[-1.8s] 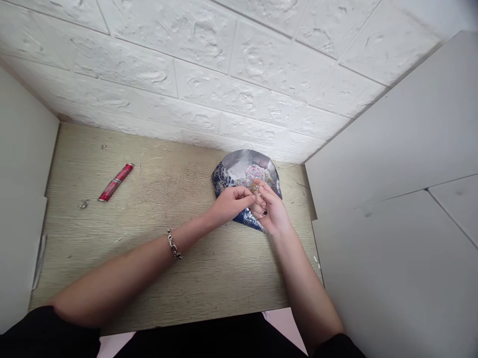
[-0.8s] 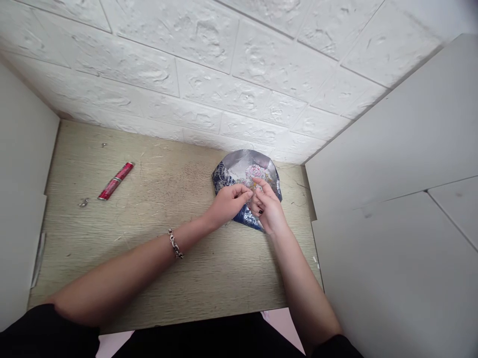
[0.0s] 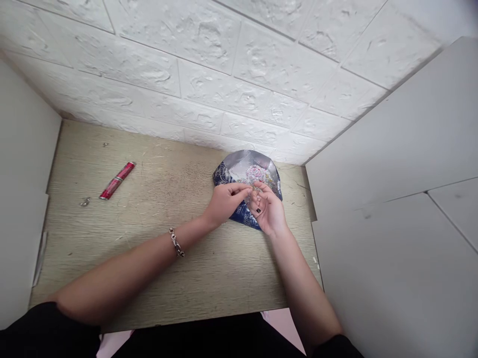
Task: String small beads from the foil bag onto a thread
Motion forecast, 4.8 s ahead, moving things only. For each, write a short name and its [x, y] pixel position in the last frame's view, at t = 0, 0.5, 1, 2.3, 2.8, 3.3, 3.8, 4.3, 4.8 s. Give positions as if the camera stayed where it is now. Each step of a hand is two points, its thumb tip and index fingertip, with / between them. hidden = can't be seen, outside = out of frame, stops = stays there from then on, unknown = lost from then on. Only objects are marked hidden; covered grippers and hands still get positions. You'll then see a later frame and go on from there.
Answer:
left hand: [251, 192]/[254, 192] [255, 191]/[251, 198] [256, 192]/[248, 200] [256, 191]/[253, 196] [255, 192]/[253, 196] [256, 191]/[254, 196] [255, 191]/[254, 195] [252, 191]/[251, 199] [249, 193]/[246, 201]
right hand: [258, 193]/[257, 184] [255, 196]/[251, 189] [256, 197]/[253, 195] [257, 189]/[252, 187] stops

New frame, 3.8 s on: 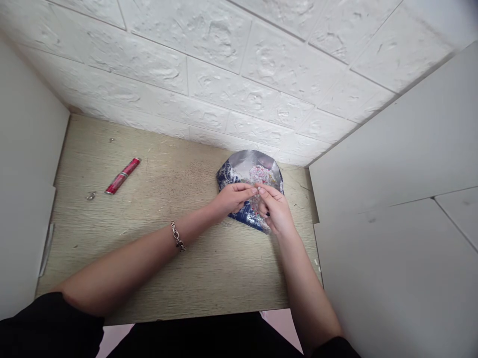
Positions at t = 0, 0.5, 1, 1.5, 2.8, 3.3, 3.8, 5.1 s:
left hand: [259, 190]/[257, 194] [256, 191]/[255, 198] [253, 192]/[249, 200] [252, 192]/[247, 200] [253, 192]/[253, 200] [256, 192]/[257, 196] [254, 187]/[246, 201] [256, 191]/[252, 200]
right hand: [261, 189]/[255, 186] [260, 192]/[256, 187] [259, 194]/[253, 188] [258, 194]/[252, 189] [257, 195]/[251, 189] [258, 194]/[254, 191] [257, 196]/[254, 198] [273, 184]/[267, 184]

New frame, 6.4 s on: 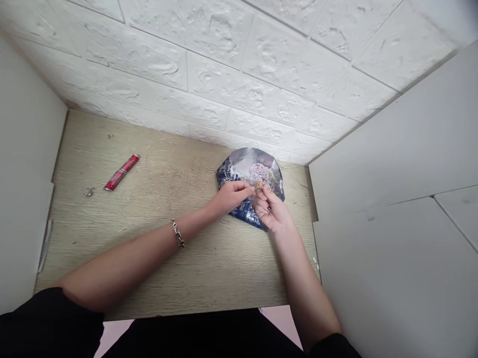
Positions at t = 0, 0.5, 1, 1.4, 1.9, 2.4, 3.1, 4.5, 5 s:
right hand: [264, 184]/[264, 190] [261, 187]/[260, 189] [260, 187]/[260, 190] [260, 187]/[260, 190] [257, 189]/[258, 191] [257, 188]/[254, 189] [258, 188]/[254, 192] [265, 182]/[259, 187] [262, 185]/[255, 186]

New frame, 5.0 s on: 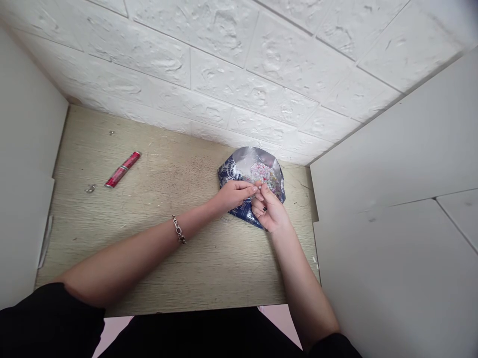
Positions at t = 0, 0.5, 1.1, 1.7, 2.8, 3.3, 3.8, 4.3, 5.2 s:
left hand: [259, 189]/[261, 196] [258, 189]/[257, 197] [259, 188]/[259, 195] [259, 188]/[260, 195] [258, 187]/[252, 198] [258, 187]/[247, 198] [257, 186]/[248, 198] stops
right hand: [264, 184]/[257, 185] [259, 185]/[256, 185] [262, 186]/[260, 186] [261, 185]/[259, 185] [258, 186]/[257, 185] [256, 189]/[256, 190] [258, 189]/[254, 189] [260, 188]/[257, 190] [257, 192]/[255, 193]

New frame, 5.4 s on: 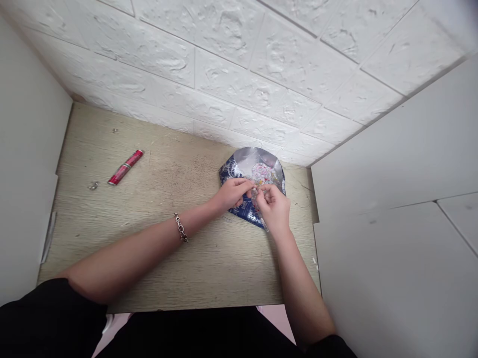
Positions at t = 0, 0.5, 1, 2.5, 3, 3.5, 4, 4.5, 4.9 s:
right hand: [259, 192]/[258, 193] [267, 189]/[267, 183] [271, 183]/[273, 183] [260, 187]/[262, 185] [261, 187]/[265, 180] stops

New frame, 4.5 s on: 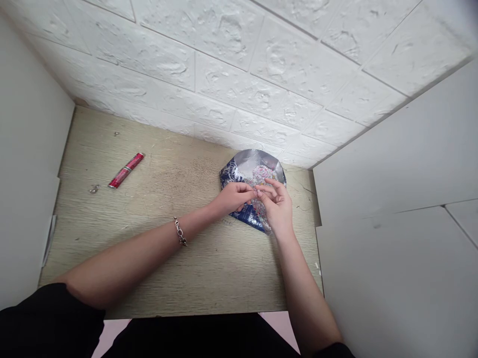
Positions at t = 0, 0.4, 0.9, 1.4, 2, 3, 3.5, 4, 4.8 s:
left hand: [259, 193]/[251, 201] [260, 193]/[251, 201] [258, 194]/[251, 203] [257, 193]/[254, 203] [257, 194]/[254, 202] [256, 193]/[253, 203] [257, 194]/[254, 202] [255, 190]/[256, 197] [254, 177]/[263, 198]
right hand: [259, 193]/[265, 181] [260, 193]/[265, 181] [260, 195]/[263, 182] [259, 195]/[261, 181] [261, 196]/[256, 196] [261, 196]/[254, 196] [262, 197]/[258, 198] [287, 187]/[288, 189] [342, 161]/[341, 166]

